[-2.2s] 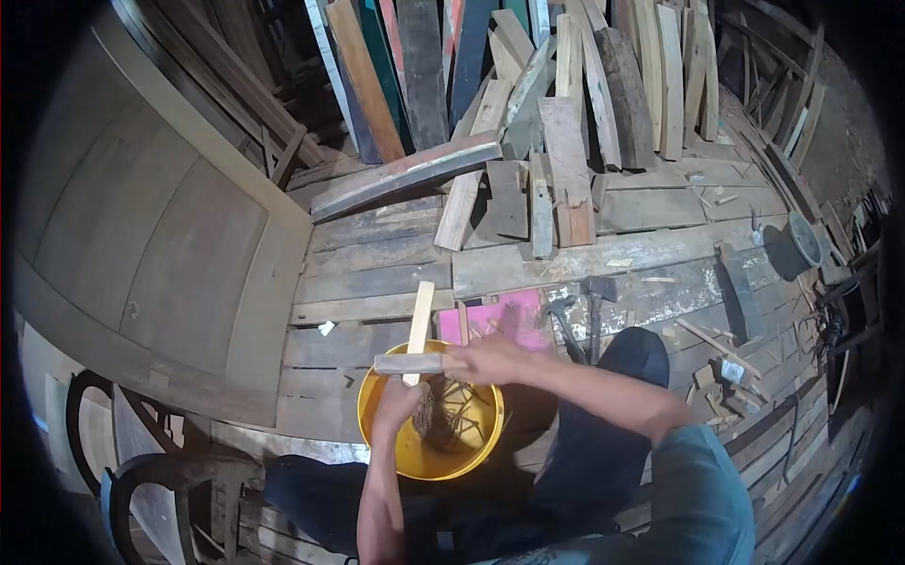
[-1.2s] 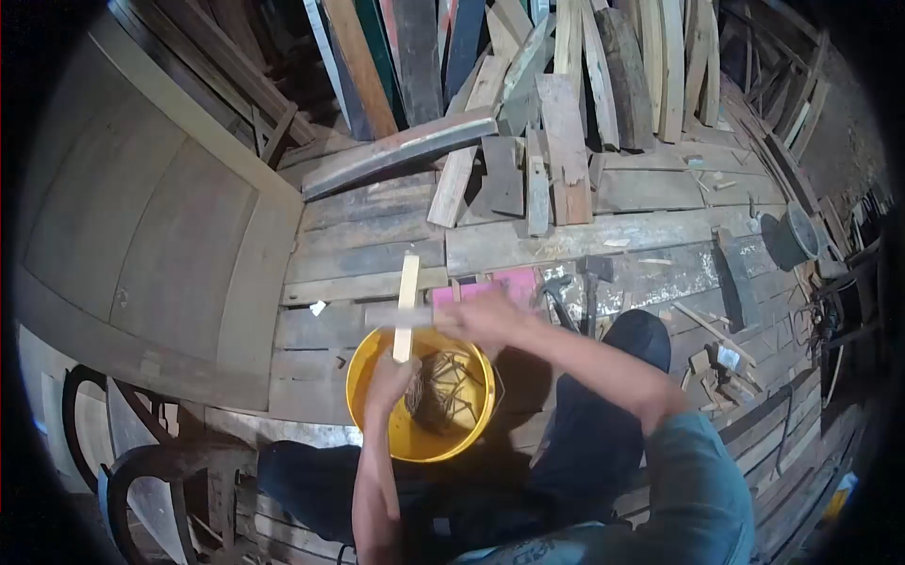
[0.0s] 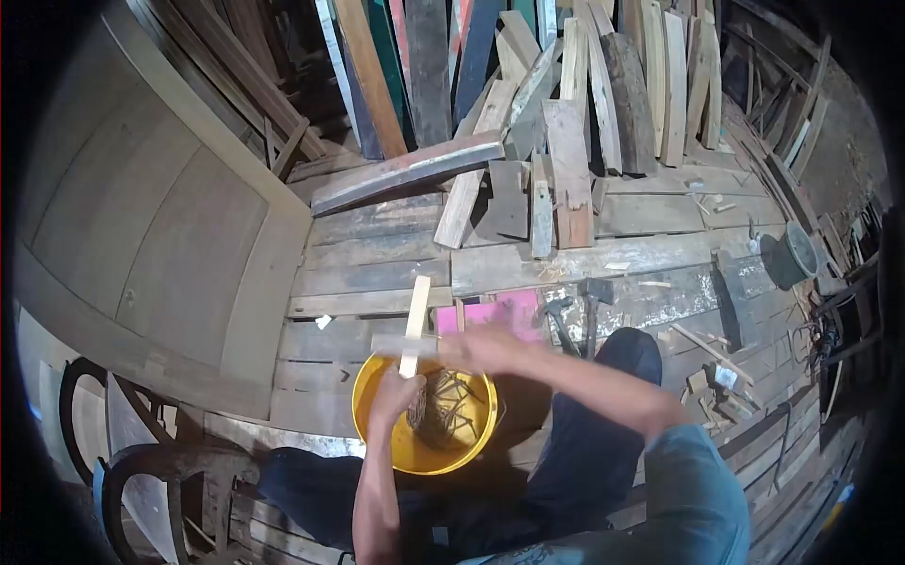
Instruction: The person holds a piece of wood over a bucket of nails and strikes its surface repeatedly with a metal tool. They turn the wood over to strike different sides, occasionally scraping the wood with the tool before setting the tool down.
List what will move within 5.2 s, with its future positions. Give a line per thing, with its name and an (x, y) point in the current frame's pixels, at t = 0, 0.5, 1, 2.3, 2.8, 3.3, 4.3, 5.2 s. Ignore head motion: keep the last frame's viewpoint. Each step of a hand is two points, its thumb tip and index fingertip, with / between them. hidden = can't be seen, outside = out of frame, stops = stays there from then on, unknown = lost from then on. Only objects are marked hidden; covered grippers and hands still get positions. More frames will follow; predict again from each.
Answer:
light wooden stick: (416, 326) (415, 328) (366, 321) (383, 340) (405, 328) (437, 344) (428, 397) (423, 381)
flat metal blade with wooden handle: (416, 346) (437, 276) (422, 298) (450, 273) (475, 241) (481, 232) (432, 277) (441, 264)
left hand: (421, 377)/(418, 375) (420, 378)/(415, 371) (399, 339)/(405, 339) (328, 343)/(312, 338) (350, 354)/(336, 335) (404, 387)/(388, 353) (435, 374)/(400, 356) (433, 367)/(405, 353)
right hand: (449, 352)/(451, 338) (461, 298)/(471, 288) (426, 341)/(429, 327) (446, 326)/(450, 313) (463, 285)/(468, 283) (469, 275)/(473, 274) (436, 326)/(441, 320) (441, 308)/(446, 308)

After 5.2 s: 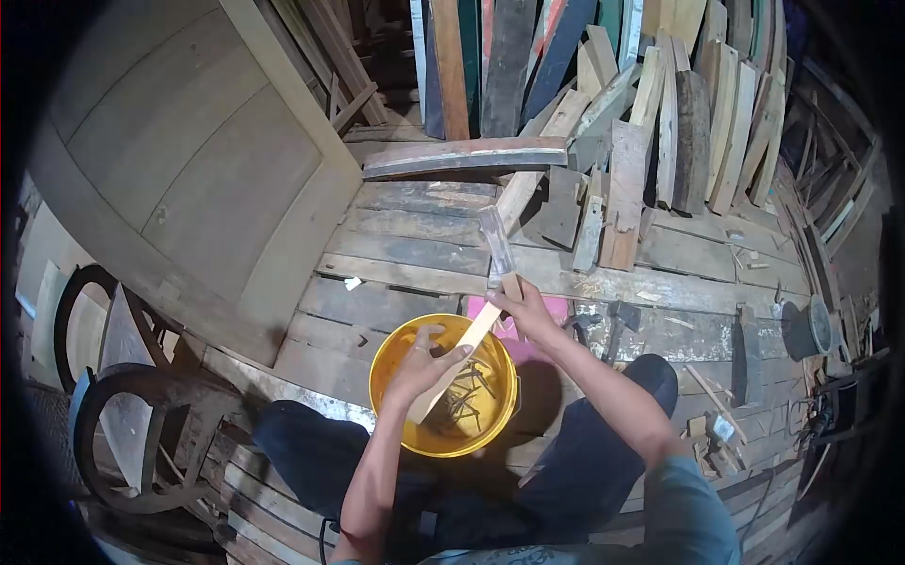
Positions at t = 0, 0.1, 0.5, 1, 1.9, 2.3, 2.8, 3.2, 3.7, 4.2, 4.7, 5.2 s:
light wooden stick: (454, 362) (453, 364) (446, 373) (481, 382) (483, 380) (484, 389) (491, 382) (492, 383) (490, 384) (499, 383) (497, 383) (491, 387)
flat metal blade with wooden handle: (499, 251) (494, 255) (470, 264) (479, 270) (510, 254) (497, 318) (503, 356) (505, 353) (502, 359) (494, 380) (509, 312) (503, 318)
left hand: (470, 349)/(441, 331) (467, 351)/(441, 334) (459, 346)/(450, 349) (489, 351)/(472, 352) (491, 352)/(474, 356) (493, 370)/(484, 361) (504, 389)/(486, 368) (502, 389)/(487, 373) (499, 390)/(479, 371) (506, 388)/(493, 361) (501, 395)/(493, 372) (501, 393)/(498, 378)
right hand: (490, 293)/(493, 295) (484, 297)/(488, 295) (465, 304)/(469, 301) (481, 306)/(484, 299) (511, 299)/(512, 289) (518, 341)/(521, 315) (512, 381)/(519, 342) (507, 374)/(516, 349) (505, 379)/(511, 345) (500, 393)/(503, 361) (513, 330)/(533, 317) (502, 333)/(523, 318)

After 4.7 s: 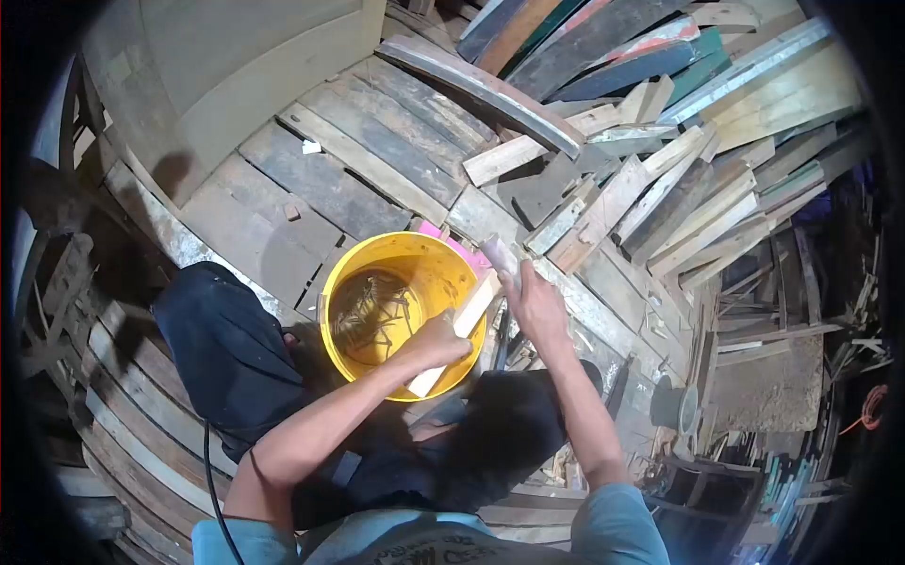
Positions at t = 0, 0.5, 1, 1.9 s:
light wooden stick: (457, 331) (451, 332) (467, 348) (471, 350)
flat metal blade with wooden handle: (505, 267) (502, 271) (493, 326) (523, 299)
left hand: (463, 346)/(450, 315) (466, 344)/(456, 325) (479, 359)/(460, 336) (481, 362)/(473, 335)
right hand: (503, 286)/(524, 283) (498, 286)/(518, 280) (491, 340)/(506, 327) (523, 319)/(533, 300)

